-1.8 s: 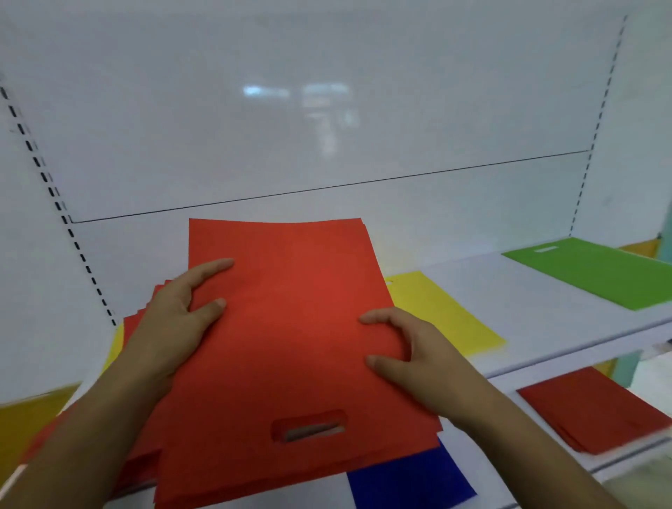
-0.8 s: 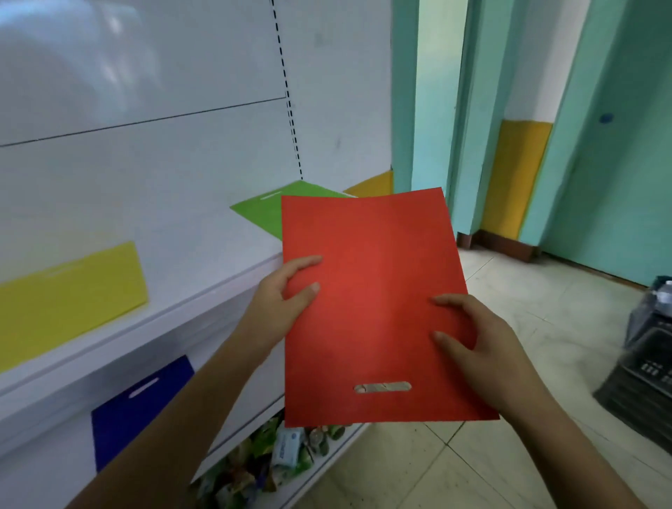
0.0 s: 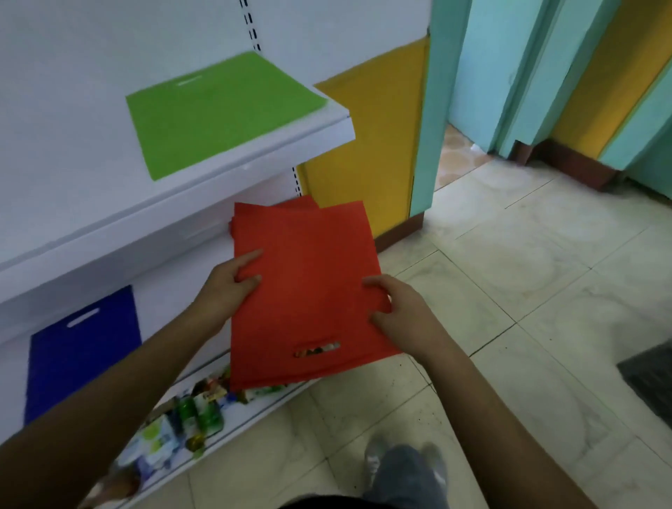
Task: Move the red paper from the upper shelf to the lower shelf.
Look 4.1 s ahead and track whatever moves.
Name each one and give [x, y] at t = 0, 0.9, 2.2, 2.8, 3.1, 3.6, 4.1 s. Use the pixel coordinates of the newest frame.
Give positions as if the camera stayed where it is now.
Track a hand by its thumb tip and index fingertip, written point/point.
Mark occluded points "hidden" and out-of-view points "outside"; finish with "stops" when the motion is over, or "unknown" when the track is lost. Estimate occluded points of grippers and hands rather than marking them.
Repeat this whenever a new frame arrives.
red paper bags with handle slot: [308, 292] [288, 257] [136, 304] stops
left hand: [260, 276]/[264, 248] [257, 266]/[244, 247] outside unknown
right hand: [375, 310]/[362, 275] [340, 242]/[329, 235] [6, 414]/outside outside outside outside outside

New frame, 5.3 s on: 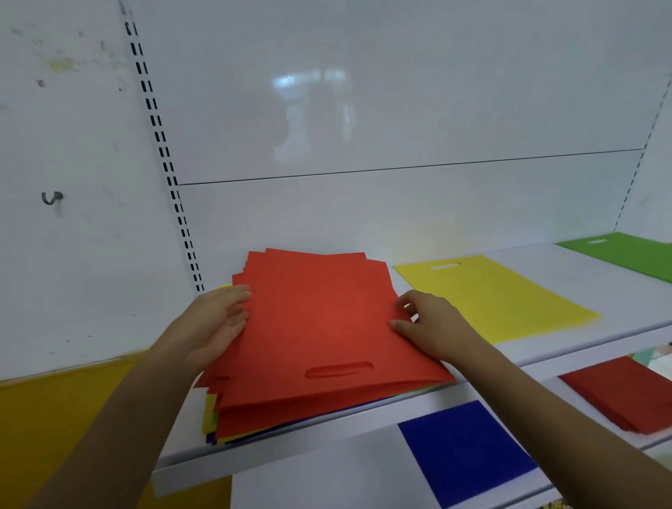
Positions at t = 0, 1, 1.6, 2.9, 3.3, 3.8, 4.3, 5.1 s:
red paper bags with handle slot: [320, 325] [322, 336] [323, 342] [318, 334] [314, 328] [426, 315] outside outside
left hand: [253, 294]/[256, 286] [262, 311]/[258, 301] [265, 310]/[248, 280] [260, 301]/[263, 268] [252, 281]/[249, 244] [391, 265]/[405, 241] outside outside
right hand: [390, 319]/[395, 300] [390, 313]/[385, 295] [384, 307]/[376, 277] [379, 314]/[371, 285] [388, 315]/[381, 282] [562, 316]/[550, 271] outside outside

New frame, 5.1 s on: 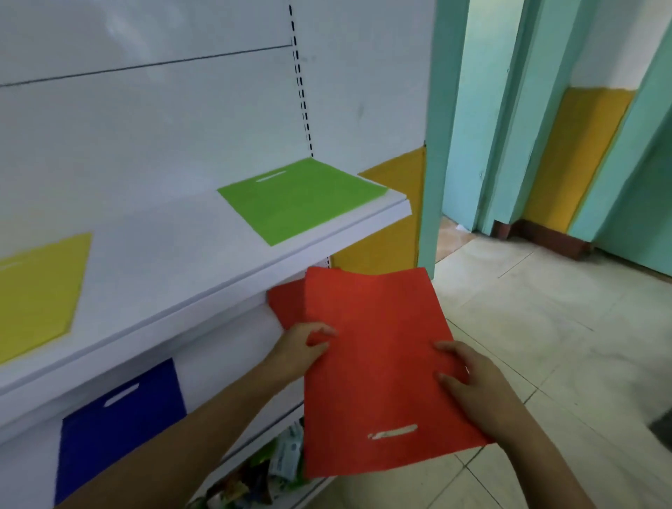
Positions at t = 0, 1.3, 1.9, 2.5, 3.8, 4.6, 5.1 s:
red paper bags with handle slot: [383, 367] [330, 335] [344, 324] stops
left hand: [327, 343]/[341, 333] [305, 324]/[301, 316] outside/[27, 477] unknown
right hand: [441, 374]/[432, 342] [361, 303]/[352, 293] [117, 431]/[87, 433] outside outside outside outside

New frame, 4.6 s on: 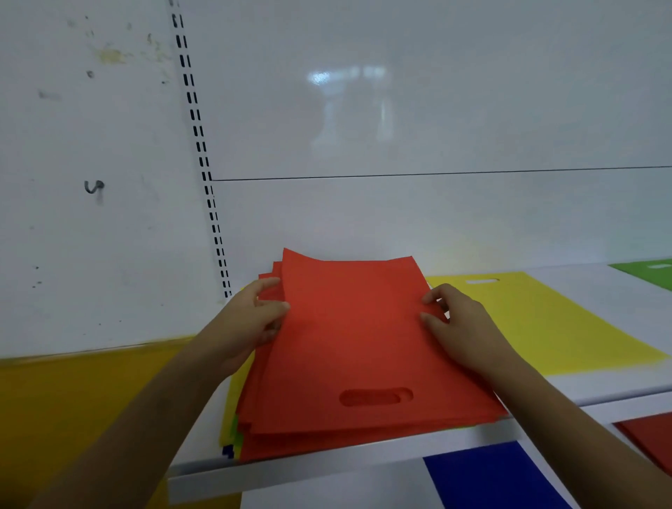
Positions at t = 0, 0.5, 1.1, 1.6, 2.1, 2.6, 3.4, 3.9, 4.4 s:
red paper bags with handle slot: [357, 344] [354, 347] [362, 346] [363, 328] [367, 338] [362, 347] [347, 337] [466, 348] outside
left hand: [289, 306]/[288, 283] [304, 319]/[293, 287] [305, 309]/[306, 295] [294, 301]/[294, 280] [300, 293]/[288, 270] [309, 302]/[323, 276] [296, 277]/[291, 239] [422, 268]/[429, 222] outside
right hand: [422, 315]/[423, 303] [418, 335]/[425, 309] [433, 332]/[424, 321] [437, 309]/[448, 308] [439, 317]/[448, 313] [419, 311]/[416, 312] [420, 328]/[414, 296] [616, 384]/[615, 329] outside

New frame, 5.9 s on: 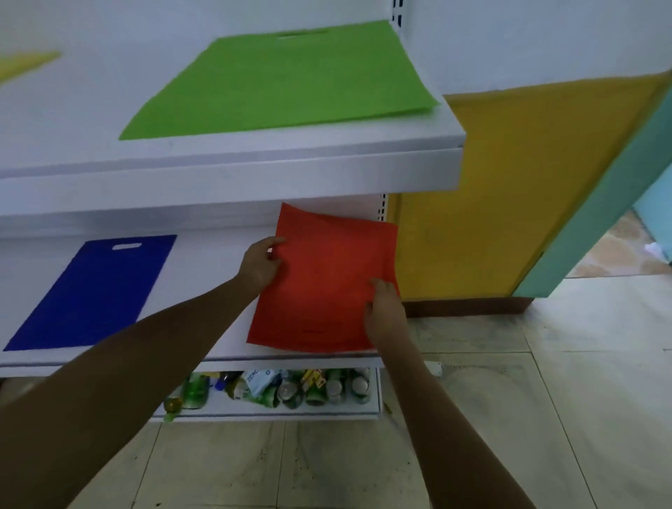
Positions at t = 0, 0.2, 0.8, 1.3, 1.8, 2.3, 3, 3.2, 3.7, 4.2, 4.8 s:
red paper bags with handle slot: [326, 281] [327, 279] outside stops
left hand: [275, 263]/[284, 241] [278, 280]/[281, 253] [179, 283]/[184, 262] outside outside outside outside outside outside outside outside
right hand: [372, 301]/[370, 281] [373, 303]/[378, 290] [220, 308]/[214, 283] unknown

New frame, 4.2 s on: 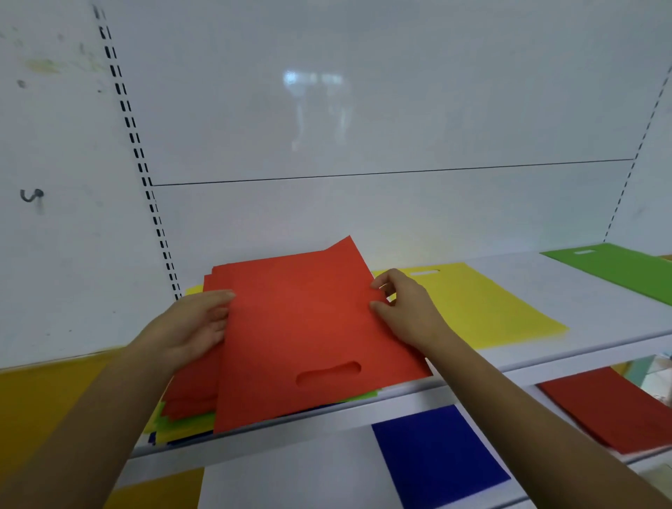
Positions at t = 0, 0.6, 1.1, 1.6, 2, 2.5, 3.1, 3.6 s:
red paper bags with handle slot: [304, 331] [283, 341] [296, 325] [345, 320] [564, 374] outside [562, 411] [552, 415]
left hand: [239, 298]/[244, 295] [246, 303]/[240, 285] [242, 300]/[258, 267] [309, 275]/[318, 236] [591, 314]/[610, 289] outside [597, 394]/[595, 387] [616, 401]/[593, 393]
right hand: [372, 301]/[372, 286] [357, 324]/[348, 298] [365, 314]/[350, 290] [452, 332]/[449, 297] outside outside outside [667, 386]/[658, 373]

